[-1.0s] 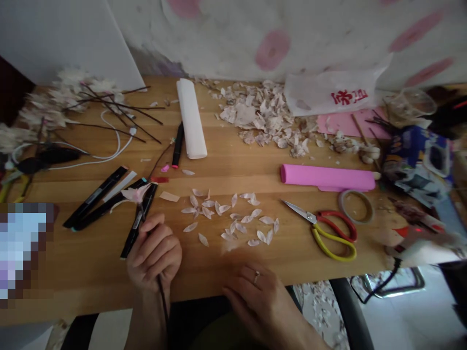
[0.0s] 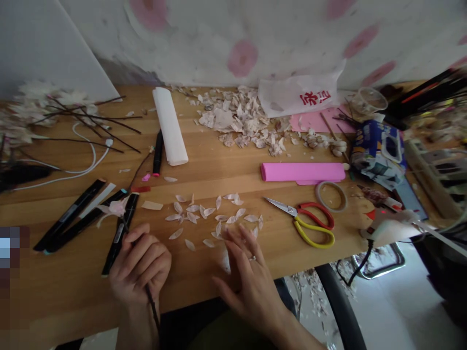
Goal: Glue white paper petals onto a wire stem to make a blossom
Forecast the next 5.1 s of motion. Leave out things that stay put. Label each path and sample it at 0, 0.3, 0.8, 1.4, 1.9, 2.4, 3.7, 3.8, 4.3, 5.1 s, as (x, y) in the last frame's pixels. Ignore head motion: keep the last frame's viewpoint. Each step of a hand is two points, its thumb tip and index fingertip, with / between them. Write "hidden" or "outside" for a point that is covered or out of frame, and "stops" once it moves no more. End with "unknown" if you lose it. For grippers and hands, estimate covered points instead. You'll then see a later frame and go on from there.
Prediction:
wire stem with paper blossom: (126, 227) (127, 227) (128, 228) (139, 223) (139, 222) (130, 223) (232, 278) (236, 280) (241, 280) (243, 277)
white paper petal: (260, 223) (260, 223) (260, 223) (261, 220) (267, 221) (273, 221) (277, 272) (275, 265) (270, 255) (276, 261)
left hand: (127, 249)/(121, 244) (128, 250)/(122, 245) (132, 245)/(126, 241) (143, 247)/(136, 239) (144, 244)/(137, 238) (138, 241)/(131, 238) (213, 300)/(246, 327) (217, 302)/(253, 336) (221, 292)/(261, 340) (227, 294)/(255, 327)
right hand: (221, 275)/(223, 244) (245, 266)/(239, 255) (279, 238)/(273, 231) (262, 219)/(264, 221) (269, 218)/(272, 225) (274, 222)/(272, 220) (291, 289)/(281, 279) (285, 285)/(276, 277) (270, 256)/(280, 272) (278, 260)/(293, 283)

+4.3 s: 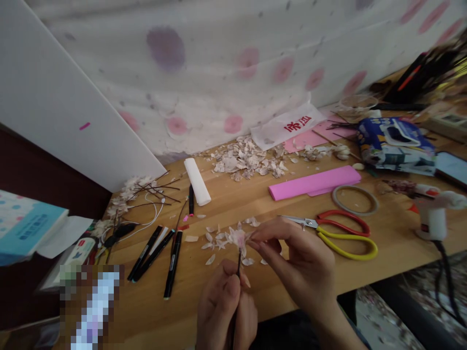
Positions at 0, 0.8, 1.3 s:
left hand: (231, 274)/(250, 290) (233, 273)/(251, 290) (230, 280)/(242, 280)
right hand: (250, 240)/(251, 244) (254, 241)/(252, 244) (279, 293)/(232, 254)

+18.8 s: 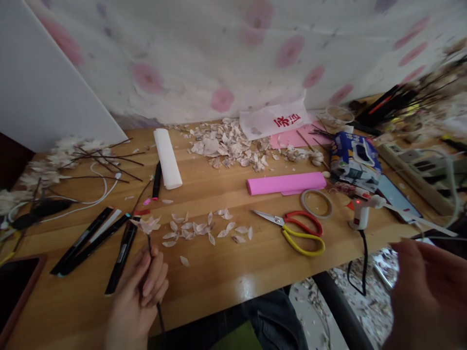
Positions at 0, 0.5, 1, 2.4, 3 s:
wire stem with paper blossom: (150, 244) (135, 262) (131, 257) (118, 261) (120, 260)
left hand: (158, 255)/(158, 259) (136, 273)/(140, 279) (131, 266)/(136, 270) (119, 271)/(123, 275) (119, 270)/(126, 273)
right hand: (379, 250)/(388, 240) (189, 278)/(191, 260) (181, 276)/(181, 262) (186, 234)/(189, 232) (190, 238)/(188, 245)

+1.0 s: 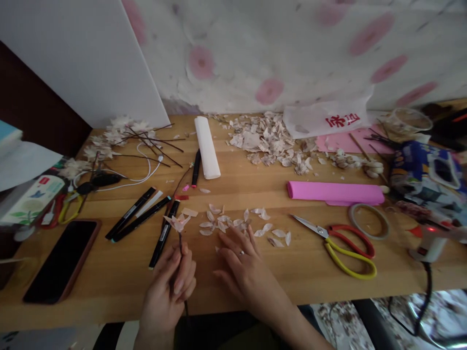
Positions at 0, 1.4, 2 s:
wire stem with paper blossom: (180, 241) (170, 243) (173, 243)
left hand: (181, 250)/(185, 255) (171, 253)/(176, 258) (172, 252)/(179, 257)
right hand: (218, 268)/(217, 254) (223, 227)/(225, 226) (226, 232)/(224, 238)

